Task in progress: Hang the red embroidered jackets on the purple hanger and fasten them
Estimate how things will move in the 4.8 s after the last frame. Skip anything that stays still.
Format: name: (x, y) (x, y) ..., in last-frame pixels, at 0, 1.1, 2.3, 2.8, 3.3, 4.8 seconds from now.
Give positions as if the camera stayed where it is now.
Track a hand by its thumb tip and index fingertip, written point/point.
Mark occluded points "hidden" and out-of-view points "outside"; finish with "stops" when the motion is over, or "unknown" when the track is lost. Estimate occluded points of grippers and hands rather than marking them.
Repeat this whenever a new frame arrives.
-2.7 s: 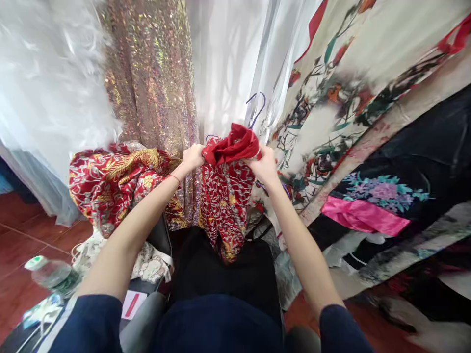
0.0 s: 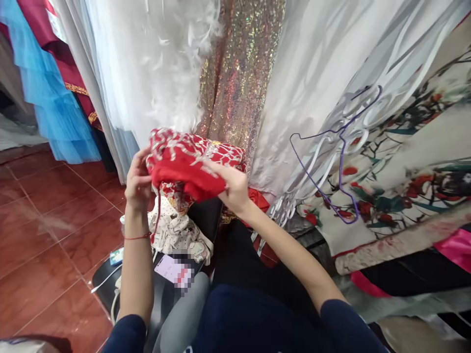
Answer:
red skirt with silver embroidery: (188, 172) (328, 190) (308, 181) (293, 195) (287, 203) (311, 200)
purple wire hanger: (339, 135) (339, 135) (339, 135) (339, 135) (339, 135) (347, 124)
left hand: (151, 165)/(156, 148) (341, 150)/(326, 163) (327, 142)/(308, 154) (307, 139)/(293, 150) (272, 136)/(266, 145) (288, 156)/(282, 164)
right hand: (213, 177)/(199, 164) (360, 180)/(378, 176) (283, 209)/(278, 199) (273, 242)/(277, 222) (338, 244)/(338, 250) (392, 188)/(373, 191)

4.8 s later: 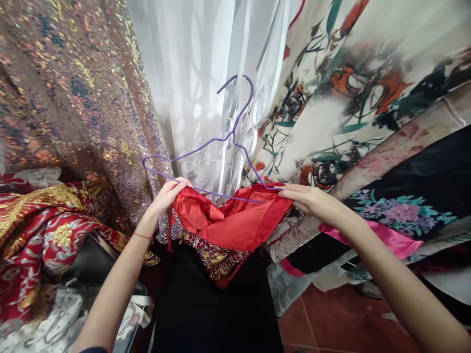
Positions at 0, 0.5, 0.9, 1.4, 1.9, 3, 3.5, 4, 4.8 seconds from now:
red skirt with silver embroidery: (224, 230) (223, 230) (218, 228) (222, 228) (213, 220) (228, 211) (218, 217) stops
left hand: (189, 181)/(189, 188) (186, 184)/(188, 187) (174, 194)/(170, 195) (175, 188)/(173, 192) (143, 155)/(145, 162) unknown
right hand: (287, 196)/(275, 199) (262, 183)/(259, 176) (262, 181)/(256, 173) (260, 180)/(254, 170) (261, 180)/(255, 169) (264, 194)/(258, 176) (266, 171)/(262, 168) (211, 171)/(205, 174) (187, 171)/(179, 176)

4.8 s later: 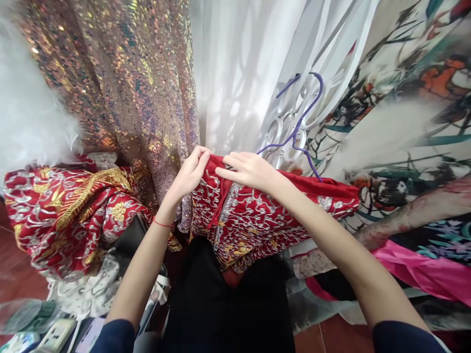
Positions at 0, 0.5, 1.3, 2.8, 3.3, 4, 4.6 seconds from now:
red skirt with silver embroidery: (254, 216) (253, 218) (265, 216) (267, 208) (262, 206) (261, 212) (257, 208)
left hand: (208, 152)/(210, 159) (210, 156)/(210, 164) (209, 161)/(211, 170) (219, 229)/(222, 232) (220, 231)/(221, 239) (210, 152)/(210, 156) (197, 141)/(195, 154)
right hand: (227, 167)/(216, 171) (224, 115)/(224, 117) (222, 218)/(222, 221) (221, 201)/(214, 208) (228, 172)/(218, 181) (327, 195)/(326, 198) (326, 172)/(356, 194)

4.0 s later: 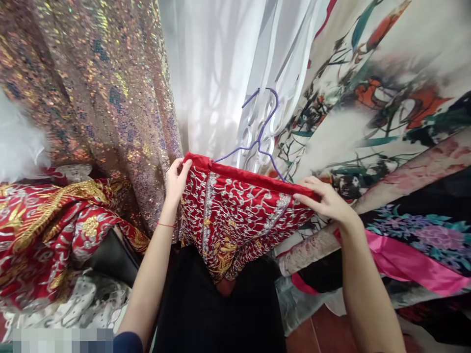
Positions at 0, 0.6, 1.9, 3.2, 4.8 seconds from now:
left hand: (189, 161)/(191, 164) (175, 151)/(175, 163) (184, 210)/(184, 208) (194, 197)/(192, 198) (199, 214)/(195, 209)
right hand: (297, 195)/(297, 198) (292, 175)/(318, 192) (212, 218)/(210, 212) (192, 213)/(187, 214) (196, 203)/(201, 206)

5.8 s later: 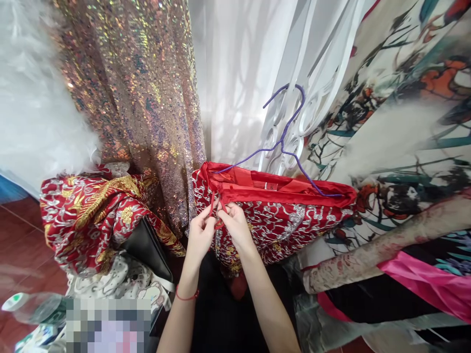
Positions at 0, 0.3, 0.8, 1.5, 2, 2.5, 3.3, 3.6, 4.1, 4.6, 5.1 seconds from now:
left hand: (217, 218)/(220, 203) (219, 218)/(220, 201) (218, 216)/(222, 201) (201, 191)/(193, 183) (206, 184)/(207, 181) (218, 177)/(219, 175) (214, 171)/(216, 173) (212, 177)/(215, 179) (226, 192)/(223, 190) (228, 190)/(227, 192) (202, 169)/(201, 170)
right hand: (214, 210)/(219, 208) (224, 207)/(232, 198) (223, 208)/(224, 200) (240, 212)/(241, 215) (245, 203)/(246, 198) (226, 181)/(225, 176) (238, 175)/(241, 181) (244, 175)/(240, 181) (228, 181)/(221, 182) (228, 186)/(223, 185) (248, 178)/(245, 178)

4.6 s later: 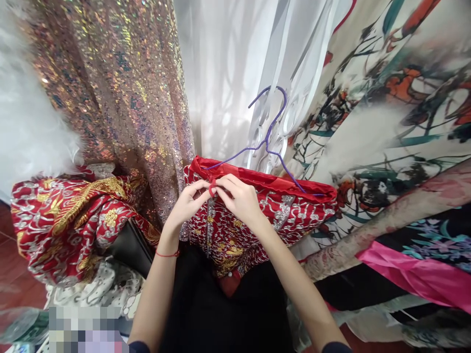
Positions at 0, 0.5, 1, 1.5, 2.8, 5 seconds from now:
red jacket with gold embroidery: (75, 224) (75, 224) (75, 224) (75, 224) (75, 224) outside
left hand: (216, 189)/(216, 192) (190, 169)/(190, 170) (187, 170)/(188, 163) (195, 163)/(196, 160) (186, 172)/(189, 170) (79, 308)/(102, 316)
right hand: (216, 186)/(212, 185) (236, 177)/(233, 178) (247, 192)/(239, 188) (321, 195)/(317, 194) (319, 191)/(315, 202) (163, 288)/(160, 256)

